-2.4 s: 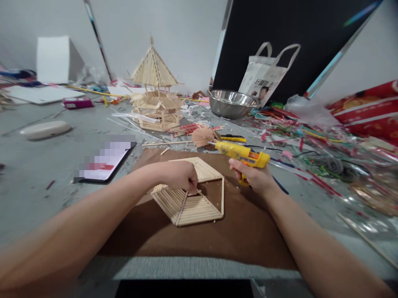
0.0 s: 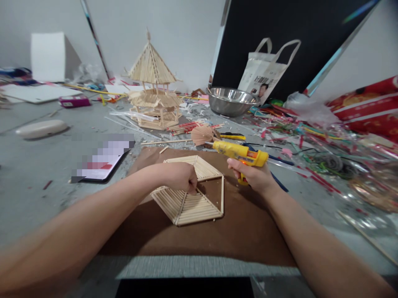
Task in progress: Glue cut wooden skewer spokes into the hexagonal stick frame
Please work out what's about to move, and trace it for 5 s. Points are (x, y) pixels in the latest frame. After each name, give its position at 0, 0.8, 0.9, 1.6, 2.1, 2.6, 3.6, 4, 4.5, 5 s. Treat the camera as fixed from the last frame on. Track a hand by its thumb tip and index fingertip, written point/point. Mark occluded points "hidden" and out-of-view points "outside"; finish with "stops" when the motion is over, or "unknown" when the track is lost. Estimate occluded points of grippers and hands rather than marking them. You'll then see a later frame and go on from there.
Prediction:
yellow hot glue gun: (240, 152) (241, 153) (241, 153) (240, 153) (240, 154) (236, 173) (231, 179) stops
right hand: (229, 159)/(231, 168) (229, 161)/(231, 167) (228, 160)/(232, 168) (228, 161)/(232, 169) (229, 162)/(233, 168) (237, 187)/(229, 185) (233, 193)/(221, 187) (233, 193)/(220, 187) (233, 194)/(221, 188) (236, 193)/(225, 187)

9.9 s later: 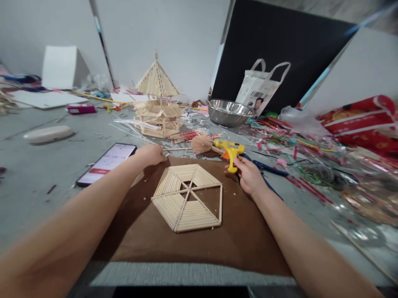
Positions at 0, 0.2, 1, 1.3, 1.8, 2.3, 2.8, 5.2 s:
blue ratchet cutter: (259, 166) (259, 166) (259, 166) (259, 166) (259, 166) (259, 166) (259, 166) (296, 139)
short wooden skewer piece: hidden hidden (200, 194) (199, 196) (199, 196) (197, 198) (197, 199) (207, 169)
right hand: (233, 160)/(233, 157) (226, 164)/(225, 154) (223, 169)/(220, 171) (209, 192)/(207, 192) (205, 196)/(205, 198) (204, 197)/(202, 199) (204, 197)/(202, 199) (276, 149)/(278, 149)

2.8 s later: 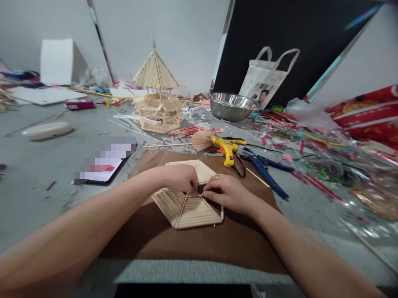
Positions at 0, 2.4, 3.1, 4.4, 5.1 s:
blue ratchet cutter: (258, 163) (307, 132) (263, 142) (225, 162) (224, 161)
short wooden skewer piece: (198, 195) (208, 165) (217, 161) (208, 157) (208, 156)
left hand: (197, 195)/(194, 196) (206, 171)/(204, 173) (217, 166)/(215, 168) (207, 161)/(210, 163) (208, 162)/(206, 168)
right hand: (206, 194)/(203, 196) (283, 143)/(285, 143) (243, 169)/(227, 156) (230, 176)/(224, 157) (229, 174)/(225, 166)

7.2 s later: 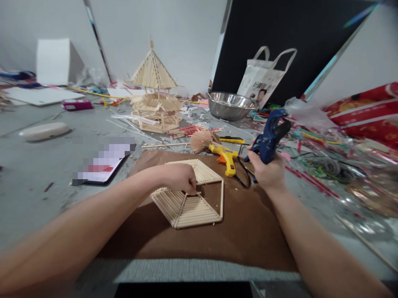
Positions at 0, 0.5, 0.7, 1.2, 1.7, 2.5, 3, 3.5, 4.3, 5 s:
blue ratchet cutter: (269, 141) (227, 161) (227, 161) (224, 163) (224, 162) (237, 151) (234, 155) (233, 155) (238, 153) (220, 167)
short wooden skewer piece: (197, 193) (212, 158) (211, 158) (209, 161) (209, 160) (197, 182) (193, 196) (193, 195) (196, 169) (208, 162)
left hand: (196, 192)/(194, 194) (211, 161)/(212, 163) (211, 161)/(212, 163) (208, 162)/(212, 161) (209, 161)/(204, 167) (197, 185)/(194, 185) (197, 195)/(194, 194) (197, 195)/(193, 194) (198, 169)/(195, 172) (208, 161)/(209, 164)
right hand: (251, 152)/(250, 149) (229, 170)/(227, 151) (229, 171)/(227, 151) (228, 174)/(225, 153) (228, 173)/(226, 159) (236, 162)/(238, 156) (234, 164)/(234, 156) (233, 165)/(233, 156) (236, 163)/(238, 147) (226, 176)/(222, 158)

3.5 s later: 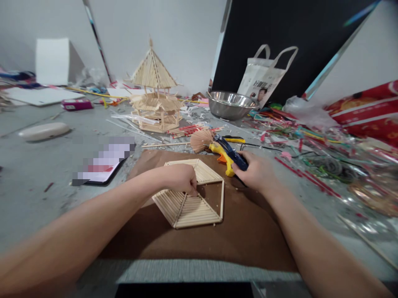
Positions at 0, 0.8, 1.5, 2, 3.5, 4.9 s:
blue ratchet cutter: (234, 154) (239, 152) (221, 167) (219, 168) (234, 157) (231, 163)
short wooden skewer piece: (193, 195) (196, 169) (208, 162) (204, 164) (202, 178) (203, 177)
left hand: (197, 195)/(193, 194) (198, 169)/(195, 171) (208, 161)/(209, 163) (207, 163)/(210, 164) (200, 178)/(197, 182) (204, 178)/(203, 181)
right hand: (233, 165)/(233, 155) (236, 163)/(239, 147) (227, 176)/(223, 158) (228, 177)/(223, 161) (234, 166)/(235, 157) (234, 172)/(231, 157)

